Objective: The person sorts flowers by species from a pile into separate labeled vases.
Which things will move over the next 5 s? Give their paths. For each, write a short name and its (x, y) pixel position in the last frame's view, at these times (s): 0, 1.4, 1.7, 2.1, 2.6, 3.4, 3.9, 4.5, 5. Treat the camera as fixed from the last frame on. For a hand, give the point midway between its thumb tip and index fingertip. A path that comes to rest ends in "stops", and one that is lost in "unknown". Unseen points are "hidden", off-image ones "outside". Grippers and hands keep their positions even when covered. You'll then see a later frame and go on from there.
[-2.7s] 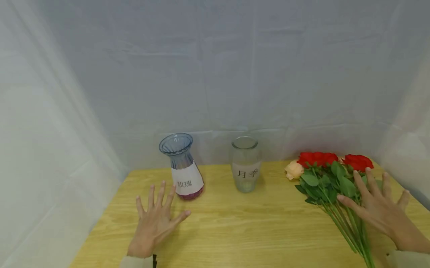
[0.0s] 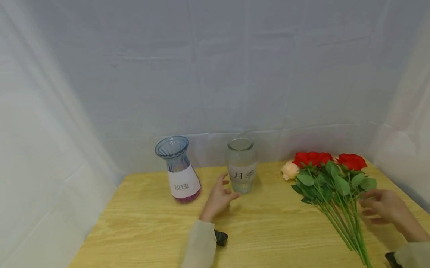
open peach rose: (307, 190) (307, 190) (307, 190) (307, 190) (307, 190) (308, 190) (305, 189) (304, 178) (318, 163)
right hand: (349, 198) (345, 203) (346, 202) (343, 194) (325, 197) (316, 208) (313, 214) (308, 207) (305, 192)

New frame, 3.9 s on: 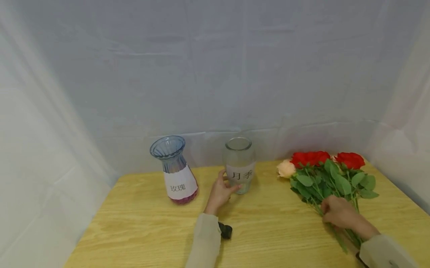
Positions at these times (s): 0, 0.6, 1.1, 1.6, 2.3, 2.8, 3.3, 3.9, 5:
open peach rose: (304, 188) (303, 177) (317, 162) (330, 152) (330, 149) (333, 145) (331, 140) (327, 134) (292, 116)
right hand: (312, 214) (308, 207) (305, 192) (305, 178) (298, 166) (297, 158) (290, 148) (283, 138) (256, 134)

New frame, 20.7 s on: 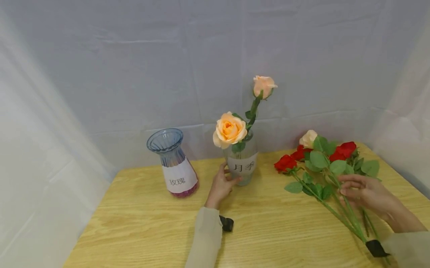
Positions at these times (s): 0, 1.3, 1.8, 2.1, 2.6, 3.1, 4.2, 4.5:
peach rose with light green stem: hidden (359, 145) (348, 134) (345, 129) (343, 119) (337, 114) (276, 106) (265, 113)

